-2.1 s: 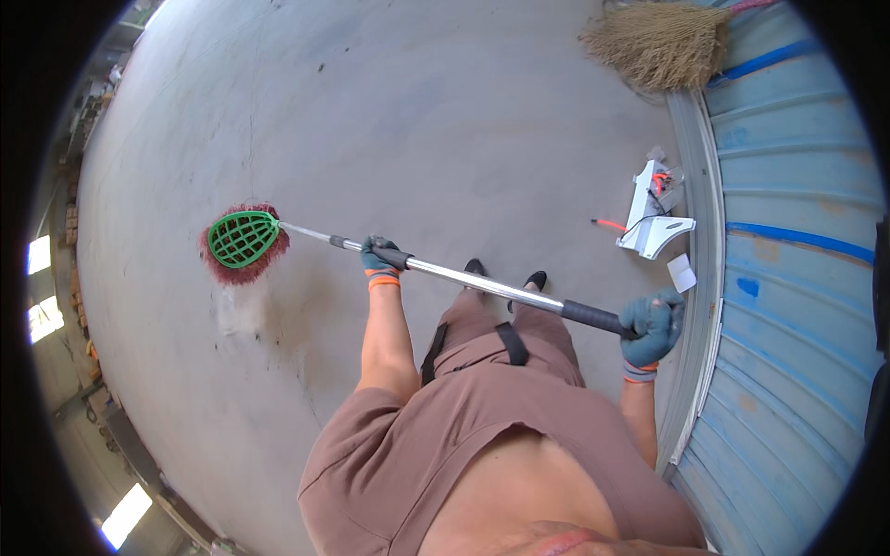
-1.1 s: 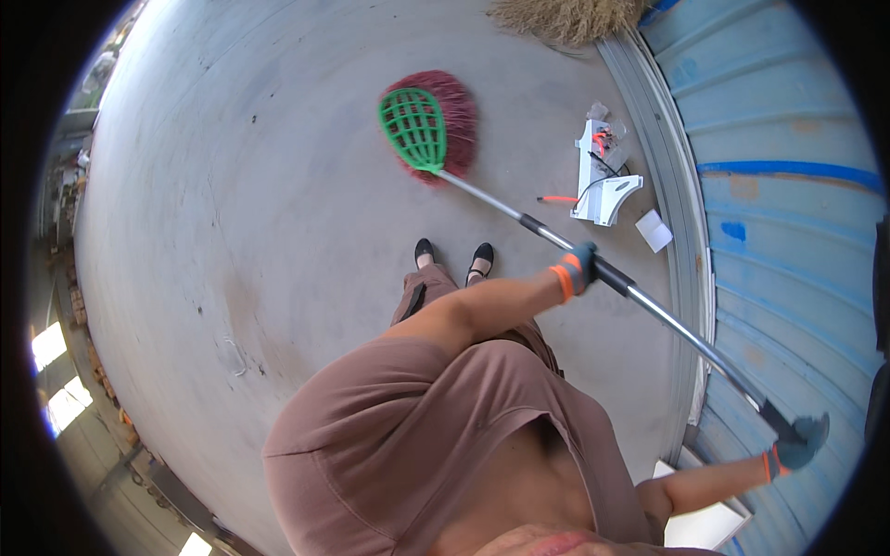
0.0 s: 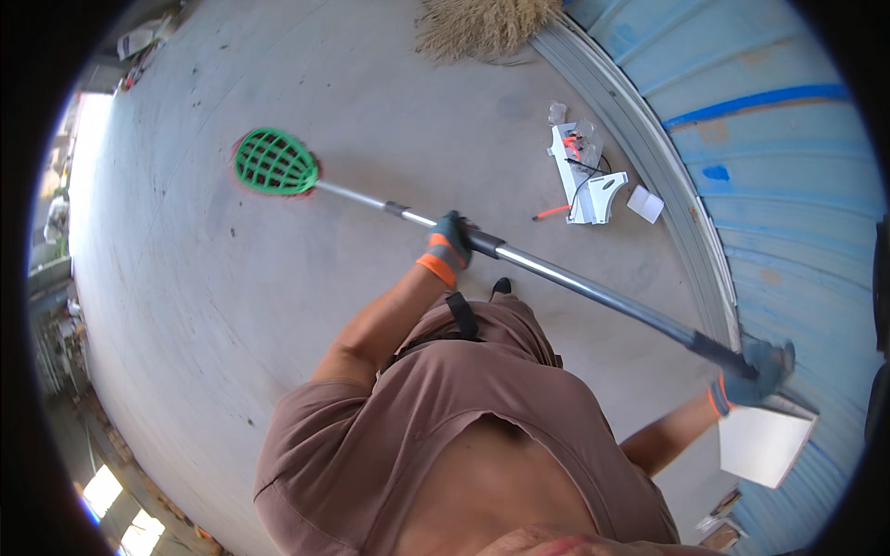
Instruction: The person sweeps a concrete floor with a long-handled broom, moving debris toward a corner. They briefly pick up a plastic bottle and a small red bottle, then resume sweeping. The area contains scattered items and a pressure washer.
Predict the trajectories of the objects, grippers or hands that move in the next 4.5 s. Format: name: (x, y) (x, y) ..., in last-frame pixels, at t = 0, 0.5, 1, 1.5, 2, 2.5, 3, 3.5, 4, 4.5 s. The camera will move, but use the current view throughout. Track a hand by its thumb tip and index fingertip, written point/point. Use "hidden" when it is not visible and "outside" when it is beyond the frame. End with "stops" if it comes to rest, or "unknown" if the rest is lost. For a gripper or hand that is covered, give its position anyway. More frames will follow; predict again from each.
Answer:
long-handled broom with green head and red bristles: (398, 210) (610, 213) (617, 237) (465, 249) (531, 235) (433, 204) (220, 286) (205, 269) (324, 96) (402, 58)
left hand: (456, 211)/(457, 217) (629, 245)/(621, 248) (619, 260)/(608, 265) (468, 235)/(468, 245) (582, 248)/(580, 256) (514, 213)/(511, 223) (269, 260)/(272, 268) (264, 248)/(264, 254) (410, 113)/(407, 117) (474, 92)/(464, 99)
right hand: (765, 353)/(764, 351) (730, 555)/(725, 548) (719, 538)/(722, 530) (710, 387)/(717, 381) (758, 439)/(760, 438) (749, 459)/(764, 460) (315, 245)/(311, 242) (343, 184)/(336, 177) (673, 223)/(672, 234) (626, 269)/(630, 276)

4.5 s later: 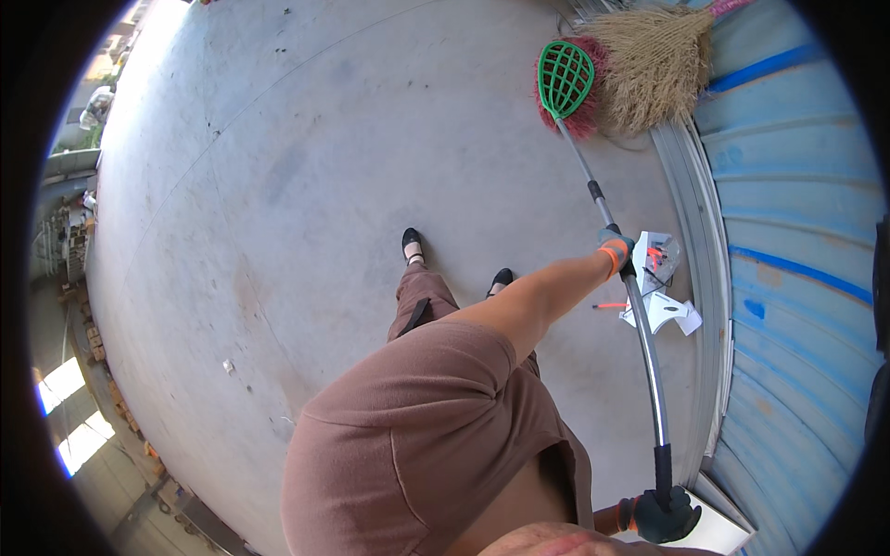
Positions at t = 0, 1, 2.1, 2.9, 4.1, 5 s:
long-handled broom with green head and red bristles: (595, 190) (210, 217) (506, 36) (312, 26) (276, 1) outside
left hand: (629, 239)/(613, 234) (264, 217)/(263, 224) (554, 80)/(542, 85) (369, 36)/(367, 52) (332, 15)/(331, 19) outside
right hand: (687, 496)/(686, 498) (311, 166)/(305, 160) (708, 371)/(712, 367) outside outside outside

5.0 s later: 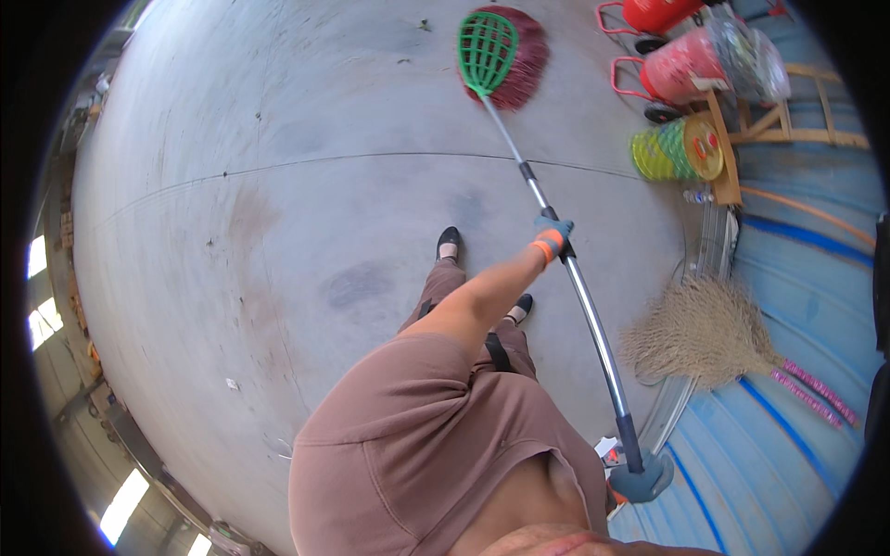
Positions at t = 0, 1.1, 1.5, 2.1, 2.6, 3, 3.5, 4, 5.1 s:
long-handled broom with green head and red bristles: (527, 171) (381, 76) (613, 92) (603, 98) outside outside outside outside outside
left hand: (572, 223)/(553, 220) (416, 102)/(418, 113) (632, 144)/(630, 147) (628, 150)/(625, 156) (429, 23)/(428, 28) (468, 3)/(466, 4) (630, 31)/(628, 33) (591, 5)/(586, 9) outside
right hand: (652, 453)/(645, 459) (693, 263)/(695, 258) (772, 401)/(768, 406) (735, 426)/(741, 428) (632, 46)/(632, 42) (699, 73)/(700, 68) (804, 163)/(801, 170) (729, 51)/(730, 58) outside

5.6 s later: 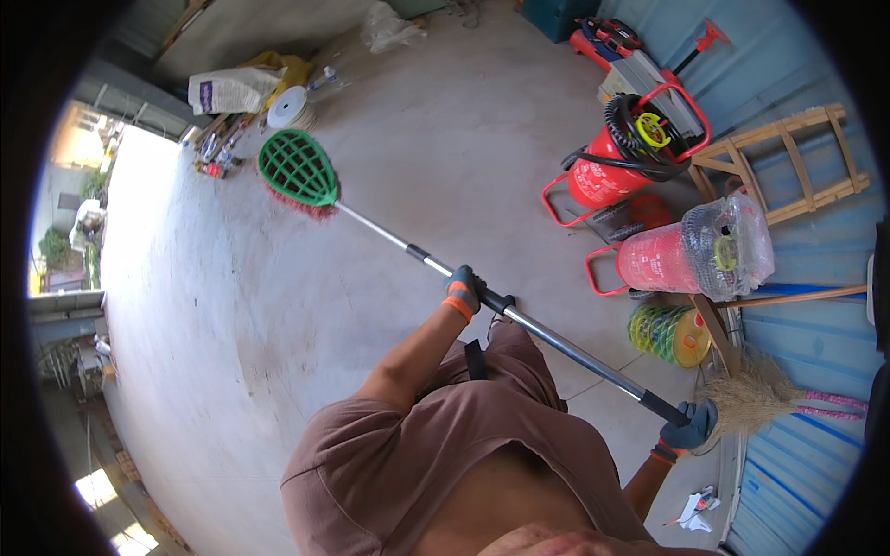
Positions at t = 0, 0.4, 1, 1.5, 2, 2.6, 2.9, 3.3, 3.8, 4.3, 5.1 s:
long-handled broom with green head and red bristles: (419, 253) (531, 139) (546, 57) (514, 44) (493, 18) (475, 38) (454, 24) (443, 54) (525, 83) (586, 113) (577, 191)
left hand: (466, 267)/(465, 273) (558, 181)/(557, 186) (572, 107)/(569, 113) (550, 90)/(547, 93) (516, 54)/(514, 63) (502, 80)/(502, 85) (475, 62)/(477, 67) (455, 99)/(459, 103) (548, 140)/(548, 145) (591, 167)/(588, 170) (596, 240)/(592, 243)
right hand: (695, 403)/(695, 403) (717, 386)/(710, 394) (643, 153)/(637, 161) (677, 158)/(673, 174) (566, 51)/(569, 52) (703, 79)/(721, 84) (624, 49)/(637, 47) (617, 71)/(622, 62) (765, 296)/(755, 299) (698, 296)/(695, 297) (668, 489)/(661, 506)

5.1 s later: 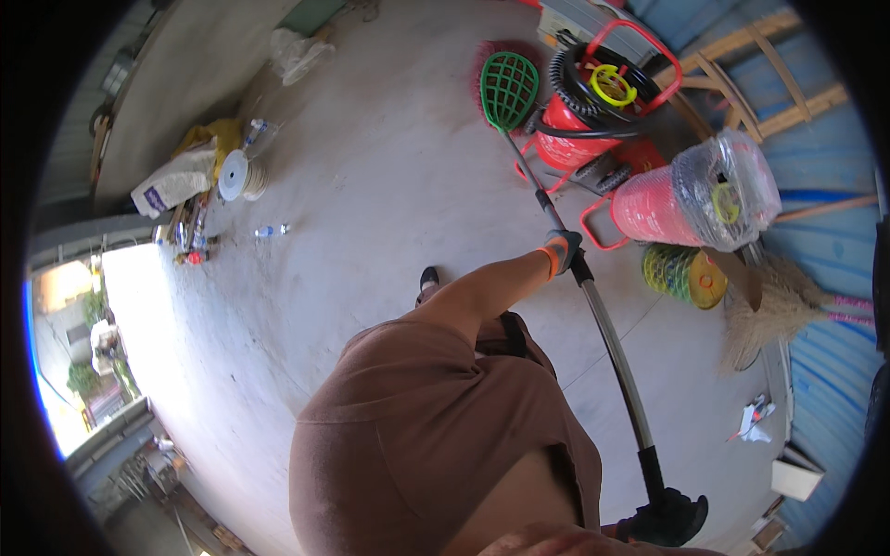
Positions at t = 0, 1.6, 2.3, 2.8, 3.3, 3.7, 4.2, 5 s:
long-handled broom with green head and red bristles: (544, 200) (497, 202) (448, 235) (289, 291) (226, 313) (162, 255) (124, 259) (211, 323)
left hand: (581, 237)/(578, 239) (554, 230)/(553, 234) (528, 233)/(531, 237) (364, 230)/(381, 235) (277, 295)/(283, 295) (203, 271)/(211, 266) (159, 299)/(165, 297) (194, 369)/(197, 371)
right hand: (674, 494)/(669, 508) (774, 479)/(774, 471) (826, 375)/(832, 365) unknown

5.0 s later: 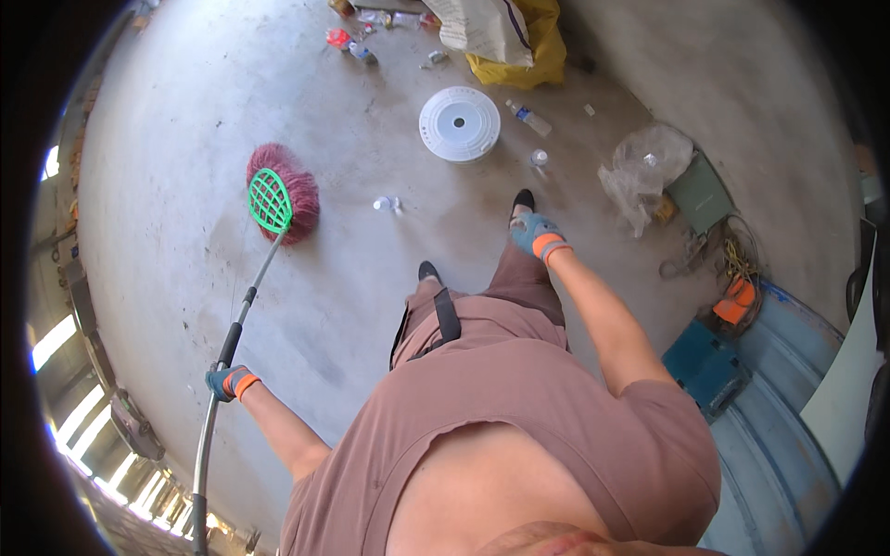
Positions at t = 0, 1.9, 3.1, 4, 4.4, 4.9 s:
long-handled broom with green head and red bristles: (250, 296) (288, 260) (282, 267) (279, 276) (284, 265) (287, 252)
clear plastic bottle with blue label: (528, 118) (591, 114) (583, 89) (583, 89) (583, 89) hidden
clear plastic bottle with blue label: (537, 163) (537, 163) (588, 81) (573, 82) stops
clear plastic bottle with blue label: (385, 204) (385, 204) (385, 204) (385, 204) (416, 158) (472, 87)
left hand: (216, 378)/(216, 377) (298, 267)/(294, 271) (290, 301)/(288, 307) (284, 333)/(279, 340) (285, 321)/(285, 328) (279, 299)/(282, 305)
right hand: (517, 231)/(521, 223) (588, 114)/(592, 119) (590, 76)/(596, 73) (393, 202)/(375, 204) (393, 193)/(389, 193) (482, 88)/(482, 78)

